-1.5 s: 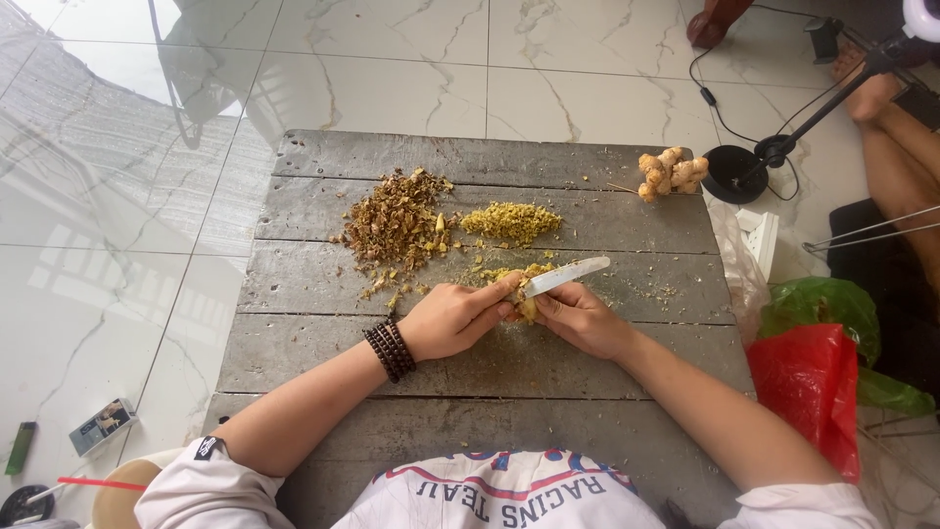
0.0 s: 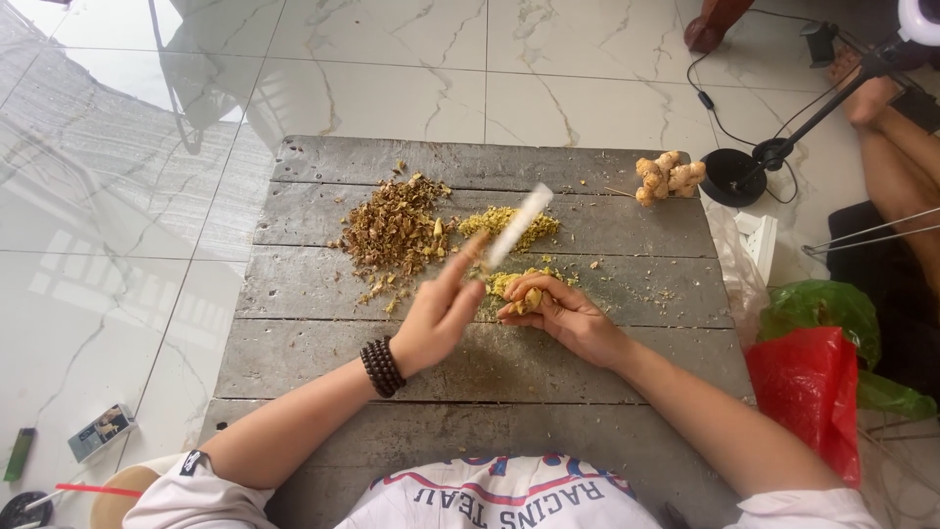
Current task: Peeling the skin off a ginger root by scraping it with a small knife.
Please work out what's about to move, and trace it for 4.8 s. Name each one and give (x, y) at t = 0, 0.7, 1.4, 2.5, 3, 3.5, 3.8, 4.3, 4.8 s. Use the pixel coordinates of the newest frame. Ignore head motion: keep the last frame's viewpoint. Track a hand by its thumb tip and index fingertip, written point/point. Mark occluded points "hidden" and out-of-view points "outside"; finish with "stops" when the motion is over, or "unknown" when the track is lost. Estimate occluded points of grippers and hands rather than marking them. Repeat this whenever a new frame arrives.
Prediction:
small knife with yellow handle: (504, 244) (545, 307) (538, 288) (496, 232) (517, 262) (432, 192) (445, 209) (534, 290) (525, 291)
partly peeled ginger piece: (527, 297) (526, 298) (521, 294) (522, 290) (524, 288) (531, 283) (537, 270) (524, 280) (516, 288)
left hand: (478, 283)/(486, 239) (503, 330)/(528, 283) (500, 317)/(519, 271) (473, 278)/(482, 248) (490, 295)/(481, 241) (454, 233)/(437, 246) (446, 246)/(434, 255) (505, 308)/(511, 250) (498, 307)/(506, 256)
right hand: (541, 292)/(515, 296) (535, 307)/(521, 279) (535, 308)/(544, 276) (532, 308)/(550, 297) (536, 291)/(534, 269) (550, 275)/(546, 269) (550, 277)/(538, 246) (545, 291)/(538, 270) (526, 304)/(518, 262)

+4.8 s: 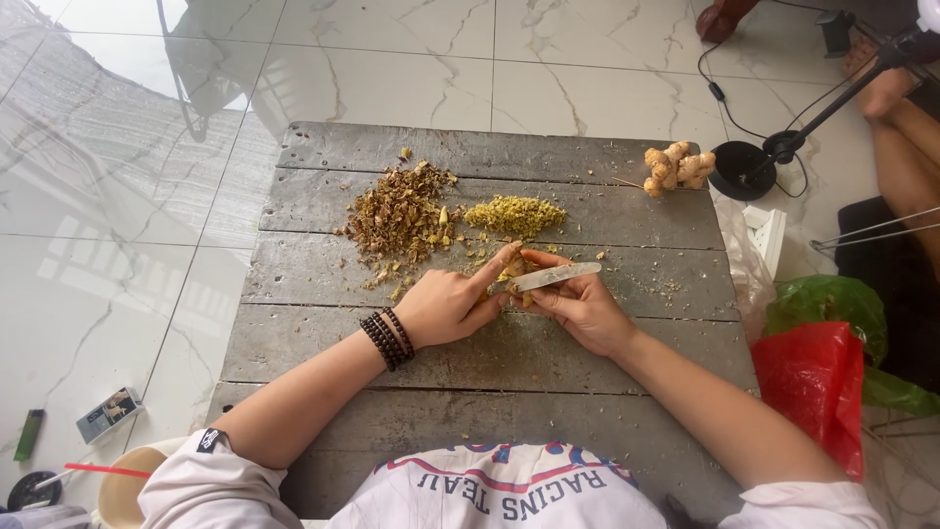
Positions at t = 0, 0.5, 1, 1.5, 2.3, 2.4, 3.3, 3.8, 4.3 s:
small knife with yellow handle: (530, 281) (532, 281) (529, 261) (532, 283) (537, 271) (538, 286) (528, 262) (532, 273) (531, 264)
right hand: (531, 294)/(523, 252) (529, 295)/(525, 262) (525, 299)/(522, 266) (528, 302)/(524, 266) (524, 305)/(521, 271) (526, 303)/(526, 266) (524, 309)/(528, 272) (521, 308)/(523, 272) (522, 304)/(531, 274)

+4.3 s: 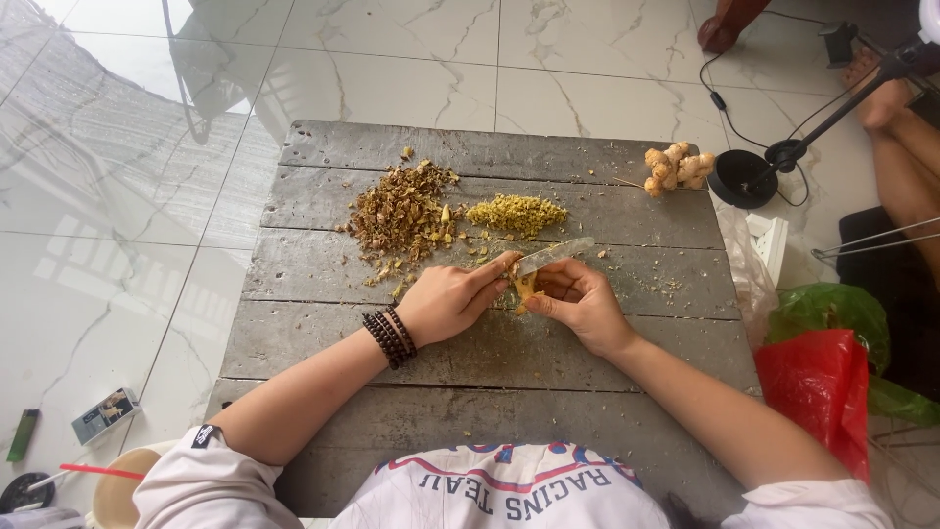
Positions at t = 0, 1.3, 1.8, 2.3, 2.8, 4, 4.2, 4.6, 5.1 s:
small knife with yellow handle: (533, 262) (541, 271) (530, 245) (458, 217) (542, 277) (543, 278) (546, 287) (544, 283) (544, 294)
left hand: (502, 282)/(514, 249) (509, 292)/(518, 256) (498, 274)/(513, 259) (450, 230)/(451, 214) (518, 298)/(528, 256) (511, 300)/(531, 264) stops
right hand: (525, 302)/(533, 273) (527, 309)/(541, 279) (523, 309)/(539, 275) (525, 303)/(546, 274) (521, 316)/(542, 271) (517, 329)/(523, 297) (521, 331)/(530, 292) (516, 334)/(519, 302) (525, 327)/(533, 287)

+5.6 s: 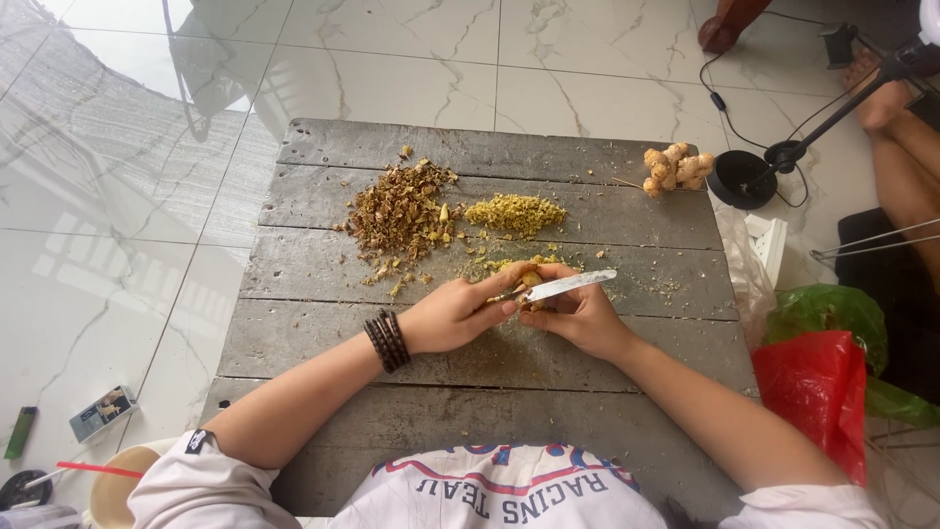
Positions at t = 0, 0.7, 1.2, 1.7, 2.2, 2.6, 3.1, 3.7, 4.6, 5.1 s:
small knife with yellow handle: (546, 289) (539, 253) (548, 286) (550, 304) (553, 302) (551, 289) (541, 272) (547, 297) (544, 281) (550, 267)
left hand: (508, 302)/(526, 265) (511, 280)/(512, 225) (516, 306)/(528, 261) (514, 318)/(529, 263) (517, 315)/(534, 262) (514, 308)/(527, 260) (511, 296)/(526, 255) (515, 303)/(528, 259) (512, 298)/(529, 252) (507, 299)/(534, 261)
right hand: (525, 322)/(526, 280) (526, 311)/(518, 260) (528, 317)/(518, 273) (523, 320)/(517, 271) (525, 322)/(520, 276) (526, 320)/(520, 279) (521, 319)/(517, 290) (525, 313)/(520, 271) (525, 310)/(518, 289) (523, 307)/(517, 275)

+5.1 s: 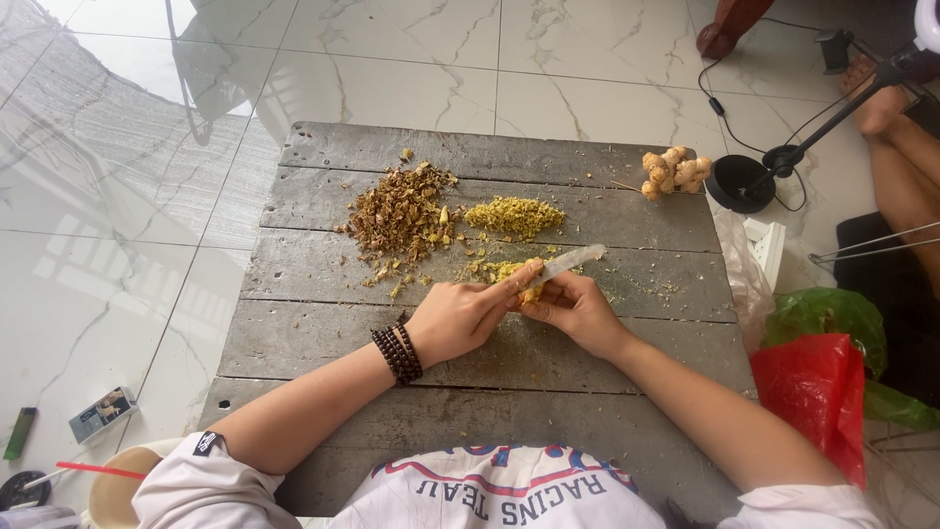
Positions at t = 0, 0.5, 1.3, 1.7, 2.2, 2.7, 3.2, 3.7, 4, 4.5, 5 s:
small knife with yellow handle: (549, 269) (531, 257) (477, 209) (524, 271) (541, 291) (544, 290) (546, 291) (546, 293) stops
partly peeled ginger piece: (530, 289) (536, 285) (532, 279) (539, 292) (530, 290) (515, 276) (521, 276) stops
left hand: (507, 300)/(533, 263) (501, 284)/(503, 229) (471, 247)/(470, 202) (510, 297)/(509, 279) (528, 319)/(510, 236) (524, 310)/(521, 255) (523, 311)/(523, 251) (517, 309)/(523, 250) stops
right hand: (523, 308)/(517, 276) (526, 301)/(514, 268) (548, 283)/(524, 270) (545, 286)/(529, 283) (540, 298)/(524, 274) (534, 302)/(538, 278) (517, 313)/(530, 258) (515, 309)/(524, 272) (514, 314)/(523, 275) (515, 310)/(522, 276) (517, 314)/(529, 265)

